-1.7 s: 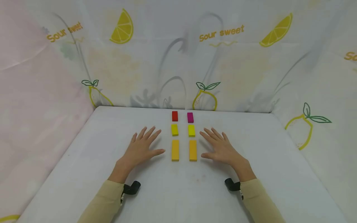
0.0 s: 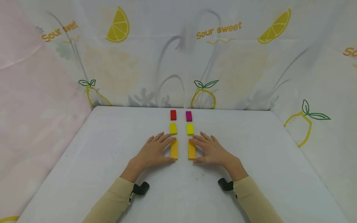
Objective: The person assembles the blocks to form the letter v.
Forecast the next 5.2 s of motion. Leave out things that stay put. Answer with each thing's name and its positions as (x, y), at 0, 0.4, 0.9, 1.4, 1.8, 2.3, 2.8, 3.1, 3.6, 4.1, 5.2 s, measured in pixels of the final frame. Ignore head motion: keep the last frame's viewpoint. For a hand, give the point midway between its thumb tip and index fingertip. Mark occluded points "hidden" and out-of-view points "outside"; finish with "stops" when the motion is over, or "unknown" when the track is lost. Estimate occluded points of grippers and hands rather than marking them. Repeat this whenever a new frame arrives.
long orange-yellow block: (175, 149) (175, 149) (175, 149) (175, 150) (173, 150) (173, 152) (174, 157) (174, 160) stops
left hand: (173, 150) (173, 151) (173, 152) (173, 153) (172, 152) (171, 154) (171, 159) (172, 162) (172, 164) stops

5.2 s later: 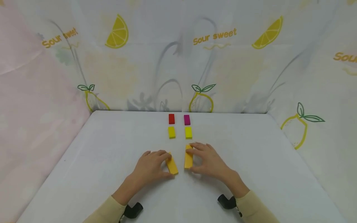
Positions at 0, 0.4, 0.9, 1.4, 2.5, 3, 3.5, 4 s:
long orange-yellow block: (189, 157) (188, 159) (186, 160) (185, 163) stops
right hand: (184, 161) (184, 162) (182, 164) (180, 166) (180, 168) (181, 168) (181, 164) (181, 158)

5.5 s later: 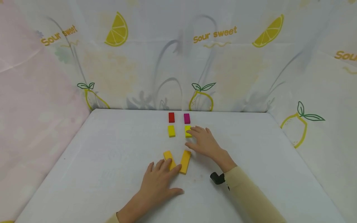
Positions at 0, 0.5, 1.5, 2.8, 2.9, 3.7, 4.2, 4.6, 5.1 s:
short yellow block: (188, 131) (188, 131) (188, 131) (188, 132) (188, 132) (188, 132) (188, 133) (190, 136) (189, 140)

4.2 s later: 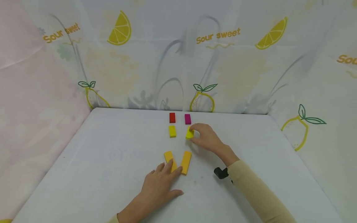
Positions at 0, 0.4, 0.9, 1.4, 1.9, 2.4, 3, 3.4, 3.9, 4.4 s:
short yellow block: (190, 133) (191, 136) (190, 141) (190, 144) stops
right hand: (187, 135) (188, 138) (187, 142) (187, 146) stops

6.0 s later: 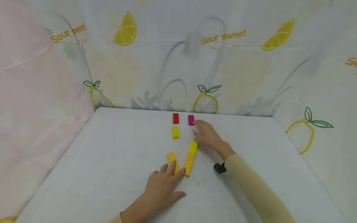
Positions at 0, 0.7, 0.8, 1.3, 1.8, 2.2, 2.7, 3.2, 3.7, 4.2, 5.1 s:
short magenta block: (191, 120) (191, 120) (191, 120) (191, 120) (191, 120) (191, 120) (192, 120) (192, 121) (191, 121) (193, 122) (196, 126)
right hand: (190, 128) (191, 123) (190, 122) (189, 122) (189, 122) (187, 122) (187, 121) (188, 121) (187, 122) (188, 122) (191, 126)

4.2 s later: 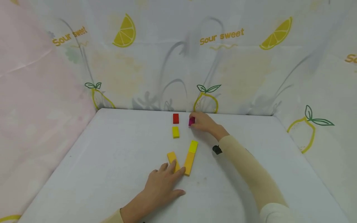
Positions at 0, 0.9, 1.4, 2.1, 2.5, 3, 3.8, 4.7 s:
short magenta block: (192, 121) (195, 125) (197, 127) (197, 130) (197, 132) (196, 133) stops
right hand: (188, 122) (191, 126) (193, 128) (193, 131) (192, 134) (192, 135) stops

